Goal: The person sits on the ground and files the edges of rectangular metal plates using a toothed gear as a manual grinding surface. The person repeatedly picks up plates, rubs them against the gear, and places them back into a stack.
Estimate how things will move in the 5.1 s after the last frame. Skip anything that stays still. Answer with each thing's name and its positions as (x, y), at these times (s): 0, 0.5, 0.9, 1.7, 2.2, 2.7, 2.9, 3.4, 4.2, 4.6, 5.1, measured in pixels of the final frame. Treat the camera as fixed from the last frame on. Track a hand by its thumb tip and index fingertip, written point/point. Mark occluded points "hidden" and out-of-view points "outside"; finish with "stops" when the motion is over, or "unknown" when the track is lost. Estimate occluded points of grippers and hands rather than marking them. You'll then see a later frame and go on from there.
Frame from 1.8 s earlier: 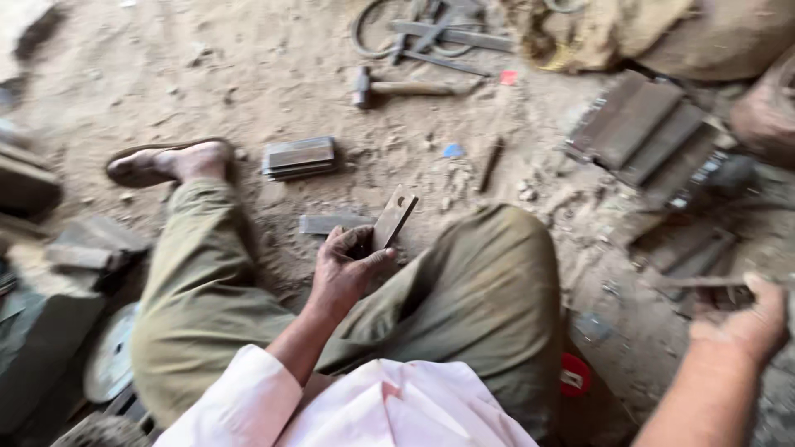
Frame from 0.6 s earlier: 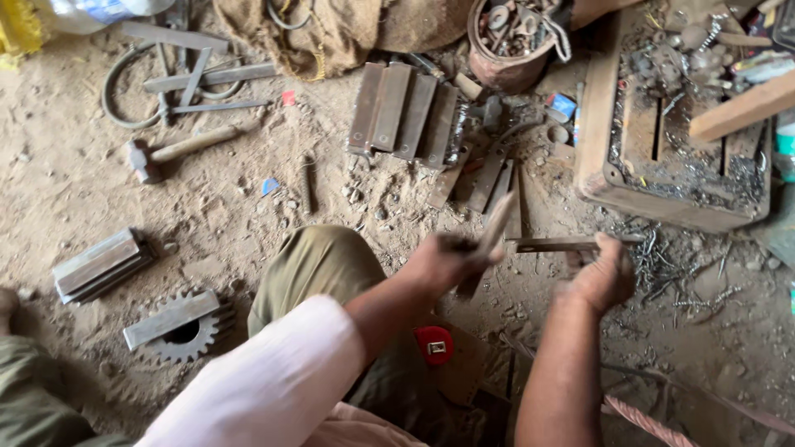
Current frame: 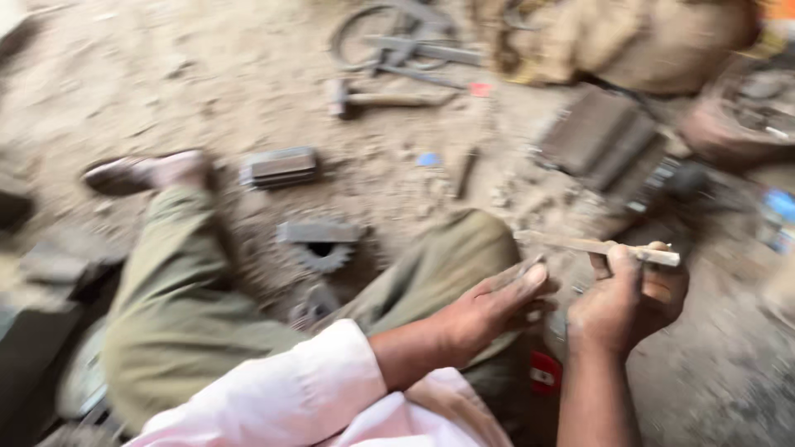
steel plate with hole and chalked 30: (599, 247) (295, 256) (264, 269) (272, 268) (346, 249) (387, 277) (387, 282) stops
brown rectangular steel plate: (641, 261) (610, 259) stops
small white chalk piece: hidden (337, 256) (325, 237) (379, 226) (409, 220) (478, 230) (453, 239) (386, 281) (365, 289) stops
left hand: (530, 272)/(552, 280) (286, 269)/(298, 239) (238, 269)/(269, 246) (237, 265)/(278, 238) (295, 268)/(337, 241) (327, 258)/(378, 264) (330, 261)/(379, 264) (339, 275)/(381, 264) stops
right hand: (611, 256)/(639, 255) (313, 290)/(317, 267) (309, 288)/(325, 235) (316, 298)/(320, 296) (409, 237)/(409, 231) (486, 234)/(484, 208) (469, 240)/(462, 235) (391, 290)/(389, 277) (366, 294)/(369, 288) stops

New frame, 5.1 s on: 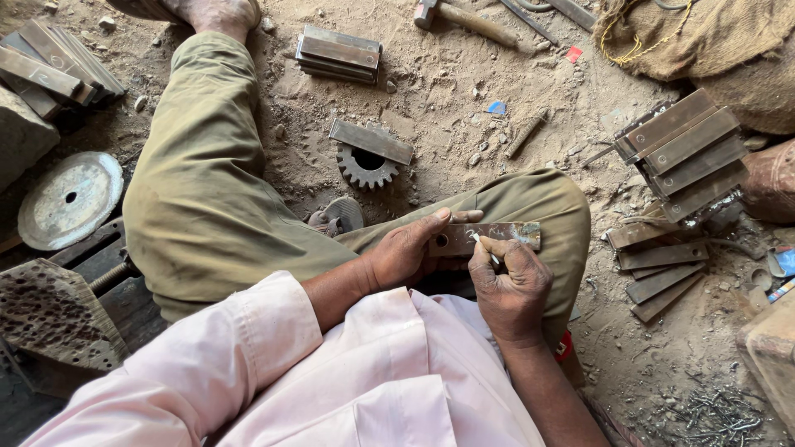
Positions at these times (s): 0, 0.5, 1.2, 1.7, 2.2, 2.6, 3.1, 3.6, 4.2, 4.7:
steel plate with hole and chalked 30: (484, 238) (482, 239) (482, 239) (477, 235) (480, 238) (481, 239) (479, 237) (478, 235) (478, 231) (449, 225)
small white chalk piece: (478, 240) (491, 239) (489, 241) (543, 239) (503, 232) (494, 238) (505, 235) (493, 239) (497, 244) (517, 193)
left hand: (444, 212)/(481, 218) (443, 210)/(480, 218) (443, 211)/(481, 218) (441, 214)/(478, 215) (444, 216)/(479, 217) (445, 215)/(478, 216) (443, 213)/(479, 215) (441, 213)/(477, 215) (440, 212)/(477, 215) (408, 194)/(446, 199)
right hand: (476, 245)/(482, 242) (485, 241)/(490, 240) (484, 241)/(489, 238) (536, 237)/(540, 229) (505, 238)/(509, 235) (494, 239)/(498, 238) (504, 237)/(508, 239) (493, 242)/(497, 243) (502, 245)/(506, 251) (491, 223)/(499, 187)

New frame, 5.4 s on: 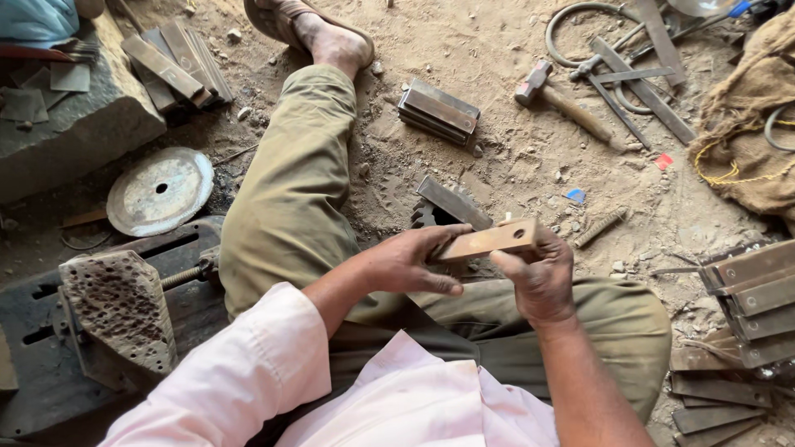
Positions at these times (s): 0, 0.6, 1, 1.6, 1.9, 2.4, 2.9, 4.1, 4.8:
steel plate with hole and chalked 30: (484, 241) (454, 197) (461, 205) (456, 204) (453, 200) (457, 202) (461, 201) (448, 202) (455, 202)
small white chalk piece: (547, 238) (491, 191) hidden hidden hidden hidden hidden hidden (502, 190)
left hand: (462, 288)/(472, 228) (430, 202)/(447, 179) (425, 196)/(439, 169) (420, 209)/(414, 164) (419, 211)/(414, 169) (420, 203)/(438, 178) (424, 205)/(435, 184) (415, 214)/(406, 175) (423, 214)/(433, 184)
right hand: (493, 256)/(500, 230) (472, 227)/(482, 208) (480, 237)/(491, 207) (480, 242)/(497, 229) (477, 242)/(484, 231) (493, 235)/(497, 211) (489, 225)/(492, 207) (485, 231)/(487, 220) (496, 229)/(491, 199)

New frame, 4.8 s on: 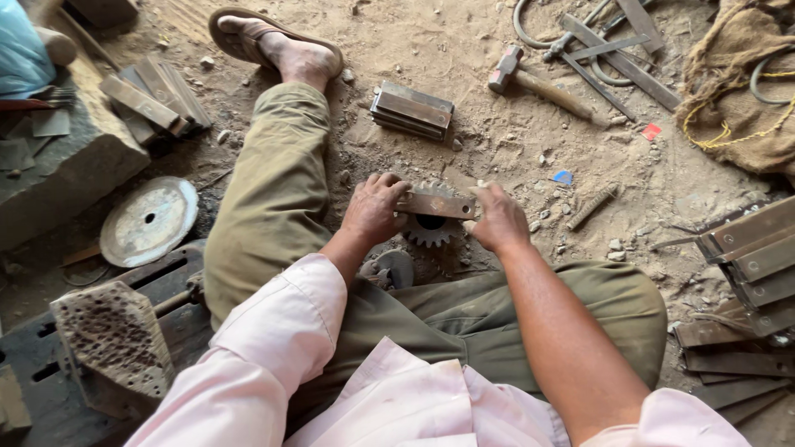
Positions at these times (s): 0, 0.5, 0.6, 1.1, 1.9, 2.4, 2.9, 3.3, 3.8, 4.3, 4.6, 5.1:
small white chalk piece: (481, 185) (475, 187) (476, 186) (476, 188) (483, 197) (487, 204) (479, 205) (471, 208) (469, 206) hidden hidden hidden
left hand: (401, 220)/(408, 188) (416, 217)/(409, 191) (420, 218)/(410, 189) (415, 221)/(411, 188) (397, 241)/(397, 212) (438, 222)/(447, 193) (443, 223)/(449, 201) (445, 224)/(451, 202) (446, 222)/(453, 205) (452, 217)/(456, 204) stops
right hand: (479, 226)/(471, 195) (471, 220)/(468, 206) (470, 222)/(467, 205) (468, 225)/(467, 202) (468, 243)/(467, 224) (482, 207)/(492, 191) (473, 208)/(477, 206) (471, 210)/(472, 210) (470, 208)/(468, 206) (476, 205)/(474, 214) (470, 204)/(471, 210) (468, 209)/(469, 215)

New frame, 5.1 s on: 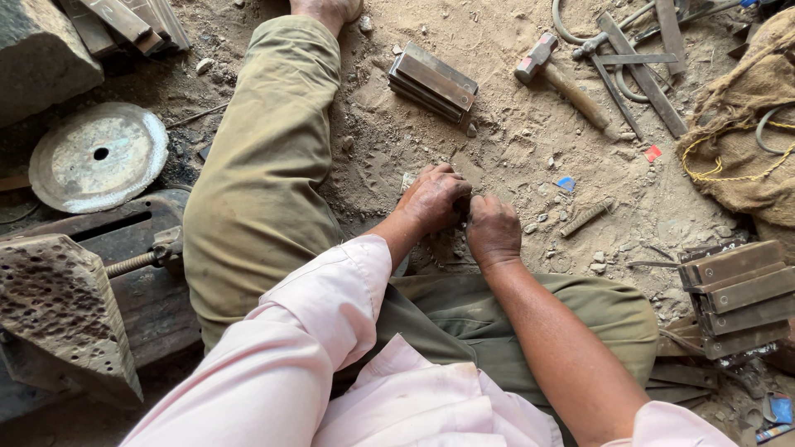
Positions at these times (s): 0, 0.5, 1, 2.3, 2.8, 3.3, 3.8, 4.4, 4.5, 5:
steel plate with hole and chalked 30: (441, 195) (441, 195) (443, 196) (334, 136) (342, 93) (356, 85) (367, 101) (382, 132) (389, 141) (388, 154)
grey rectangular steel plate: hidden hidden hidden (437, 193) (454, 64) (432, 67) (435, 72) (439, 67) stops
small white chalk piece: hidden (481, 203) hidden hidden hidden hidden hidden (726, 271) hidden hidden
left hand: (459, 211)/(467, 197) (455, 210)/(462, 201) (456, 211)/(465, 201) (351, 126)/(340, 98) (354, 102)/(342, 80) (365, 100)/(352, 80) (377, 114)/(365, 95) (388, 145)/(383, 121) (396, 155)/(392, 130) (400, 162)/(394, 137)
right hand: (478, 205)/(478, 212) (479, 204)/(480, 208) (480, 209)/(476, 205) (439, 209)/(444, 179) (453, 85)/(457, 67) (425, 95)/(439, 56) (426, 102)/(443, 50) (702, 252)/(722, 257) (749, 325)/(755, 336) (712, 352)/(692, 355)

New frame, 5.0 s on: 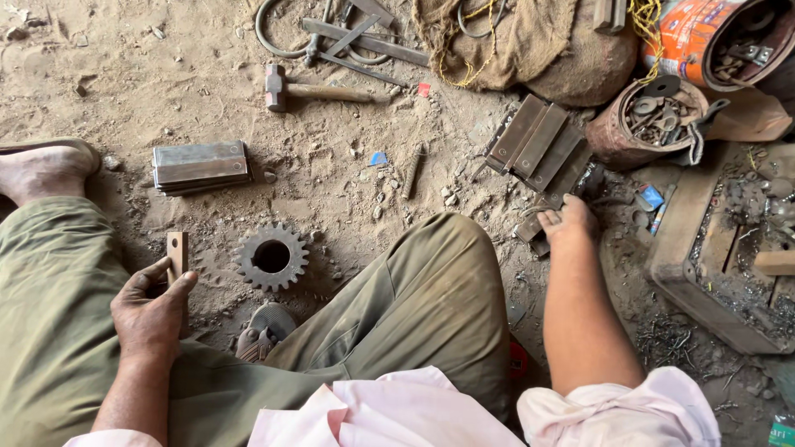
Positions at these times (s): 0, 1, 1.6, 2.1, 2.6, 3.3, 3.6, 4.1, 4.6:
steel plate with hole and chalked 30: (176, 276) (165, 268) (154, 275) (227, 266) (269, 260) (263, 263) stops
dark rectangular steel plate: (570, 174) hidden (241, 270) (281, 264) (280, 262) (271, 264) (273, 265) (269, 264) hidden
left hand: (190, 274)/(173, 258) (183, 277)/(161, 263) (172, 286)/(145, 274) (235, 276)/(234, 258) (270, 277)/(272, 247) (226, 295)/(190, 256) (213, 302)/(191, 268) (214, 303)/(193, 261) (247, 285)/(242, 262)

